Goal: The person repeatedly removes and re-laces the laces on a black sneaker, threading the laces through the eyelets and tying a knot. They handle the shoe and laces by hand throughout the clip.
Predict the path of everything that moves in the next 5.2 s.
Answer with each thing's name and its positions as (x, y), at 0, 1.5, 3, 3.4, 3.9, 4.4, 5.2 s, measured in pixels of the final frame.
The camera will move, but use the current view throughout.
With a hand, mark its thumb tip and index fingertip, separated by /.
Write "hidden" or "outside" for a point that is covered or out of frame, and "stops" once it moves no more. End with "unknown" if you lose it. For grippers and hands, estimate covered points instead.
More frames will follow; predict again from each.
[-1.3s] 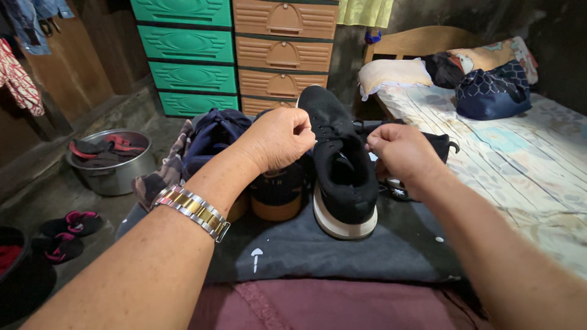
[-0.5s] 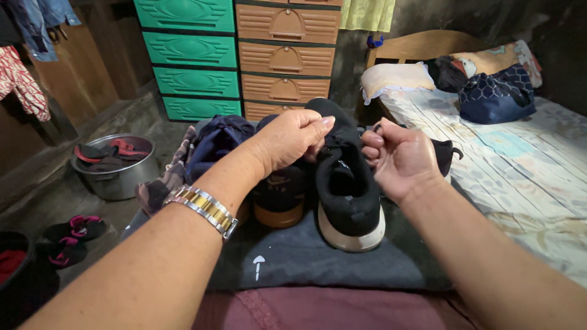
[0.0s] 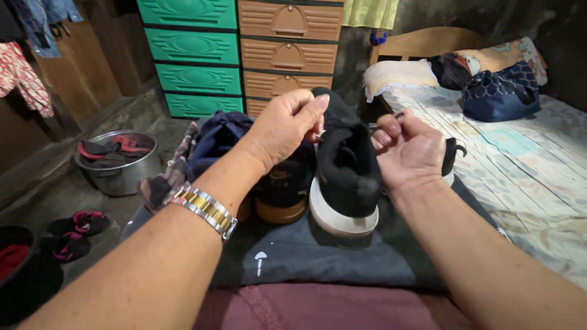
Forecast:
black sneaker with white sole: (345, 165) (337, 176) (339, 171) stops
black shoelace: (347, 125) (336, 121) (340, 142) stops
left hand: (323, 100)/(313, 125) (345, 89)/(332, 101) (340, 163)/(319, 142) (331, 146)/(321, 149) (327, 145)/(319, 148) (331, 144)/(321, 148) (327, 144)/(321, 142)
right hand: (403, 112)/(404, 127) (344, 113)/(334, 95) (350, 146)/(346, 144) (343, 150)/(343, 150) (339, 150)/(341, 151) (339, 151)/(342, 153) (335, 154)/(341, 150)

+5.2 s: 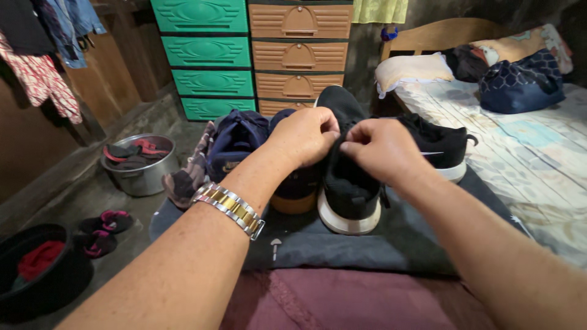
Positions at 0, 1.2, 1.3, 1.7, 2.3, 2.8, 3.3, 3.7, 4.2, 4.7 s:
black shoelace: (343, 138) (343, 133) (342, 132) (342, 137) (344, 130) (345, 130) (345, 129) (345, 134) (346, 133) (355, 96)
left hand: (334, 138)/(329, 137) (331, 142)/(317, 138) (320, 127)/(308, 123) (318, 140)/(311, 144) (337, 116)/(339, 120) (313, 101)/(317, 110) (312, 101)/(314, 110) (313, 101)/(314, 110) (313, 106)/(313, 112) (374, 75)/(371, 90)
right hand: (342, 148)/(348, 144) (357, 153)/(364, 136) (359, 154)/(364, 138) (372, 153)/(372, 157) (356, 125)/(358, 128) (375, 119)/(381, 122) (382, 111)/(391, 111) (383, 113)/(397, 108) (384, 118)/(397, 113) (366, 47)/(362, 31)

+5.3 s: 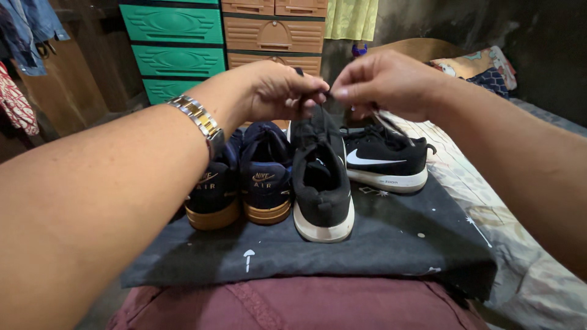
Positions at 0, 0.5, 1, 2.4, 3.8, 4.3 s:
black shoelace: (323, 105) (324, 101) (323, 109) (322, 142) (321, 142) (321, 132)
left hand: (322, 81)/(322, 88) (325, 94)/(331, 89) (297, 91)/(298, 86) (181, 65)/(193, 77) (305, 149)/(301, 144) (304, 132)/(300, 133)
right hand: (339, 93)/(337, 95) (338, 95)/(332, 85) (388, 85)/(383, 87) (393, 141)/(389, 145) (336, 148)/(335, 146) (338, 128)/(337, 131)

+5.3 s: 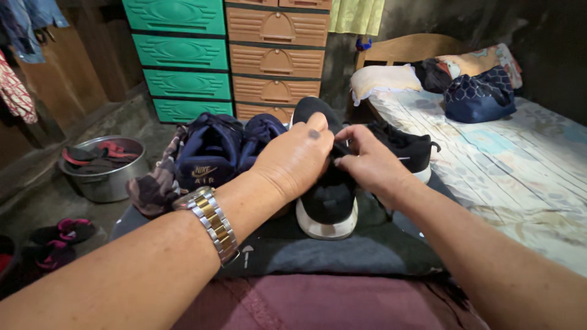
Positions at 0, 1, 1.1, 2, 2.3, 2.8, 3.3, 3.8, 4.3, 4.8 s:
black sneaker with white sole: (327, 171) (328, 176) (327, 174) (330, 159) (333, 163) (335, 164) stops
black shoelace: (336, 145) (331, 134) (331, 139) (325, 133) (334, 137) (331, 131) (329, 138) (330, 142) (333, 131) (332, 133)
left hand: (325, 157)/(324, 149) (337, 142)/(325, 135) (338, 147)/(327, 138) (312, 174)/(292, 163) (322, 148)/(311, 142) (305, 131)/(301, 126) (287, 126)/(293, 116) (317, 149)/(303, 154) (330, 122)/(328, 128) (319, 113)/(323, 118)
right hand: (338, 164)/(338, 144) (332, 163)/(336, 130) (334, 162)/(334, 135) (345, 152)/(340, 130) (341, 154)/(338, 137) (365, 127)/(363, 127) (368, 141)/(366, 137) (357, 153)/(348, 148) (341, 128)/(346, 127) (351, 119)/(358, 110)

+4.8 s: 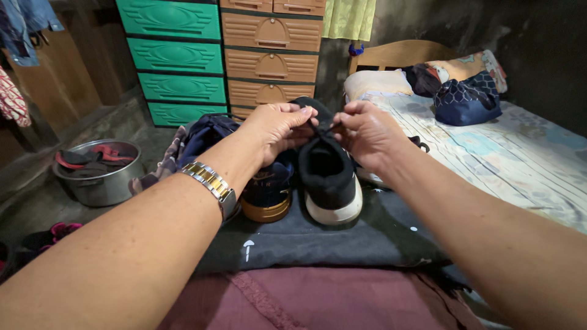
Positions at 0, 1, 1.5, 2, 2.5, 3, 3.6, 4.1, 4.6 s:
black shoelace: (323, 129) (320, 135) (319, 107) (313, 95) (327, 107) (328, 123) (324, 111) (323, 113) (323, 130)
left hand: (310, 109)/(313, 114) (303, 105)/(308, 108) (339, 91)/(340, 102) (314, 81)/(319, 93) (319, 101)/(315, 102) (324, 109)/(321, 109) (325, 108)/(319, 96) (313, 103)/(306, 94) (292, 124)/(285, 115)
right hand: (340, 116)/(347, 107) (352, 101)/(361, 99) (319, 64)/(310, 64) (355, 76)/(352, 83) (407, 49)/(393, 66) (380, 116)/(370, 137) (327, 114)/(319, 105) (349, 109)/(345, 100) (366, 123)/(362, 117)

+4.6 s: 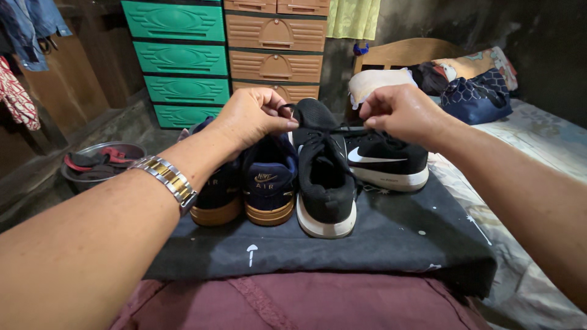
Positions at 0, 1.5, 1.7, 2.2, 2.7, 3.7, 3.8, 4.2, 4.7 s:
black shoelace: (326, 132) (323, 140) (324, 140) (323, 144) (331, 127) (321, 135) (325, 134) stops
left hand: (294, 126)/(287, 117) (292, 98)/(290, 113) (290, 97)/(289, 113) (291, 99)/(289, 114) (330, 123)/(329, 118) (325, 114)/(326, 111) (323, 120)/(328, 113) (325, 117)/(329, 106) (310, 125)/(308, 115)
right hand: (370, 125)/(365, 118) (353, 100)/(352, 105) (351, 102)/(350, 108) (346, 113)/(346, 119) (339, 89)/(333, 90) (341, 120)/(337, 124) (340, 111)/(335, 117) (333, 120)/(327, 110) (352, 125)/(344, 117)

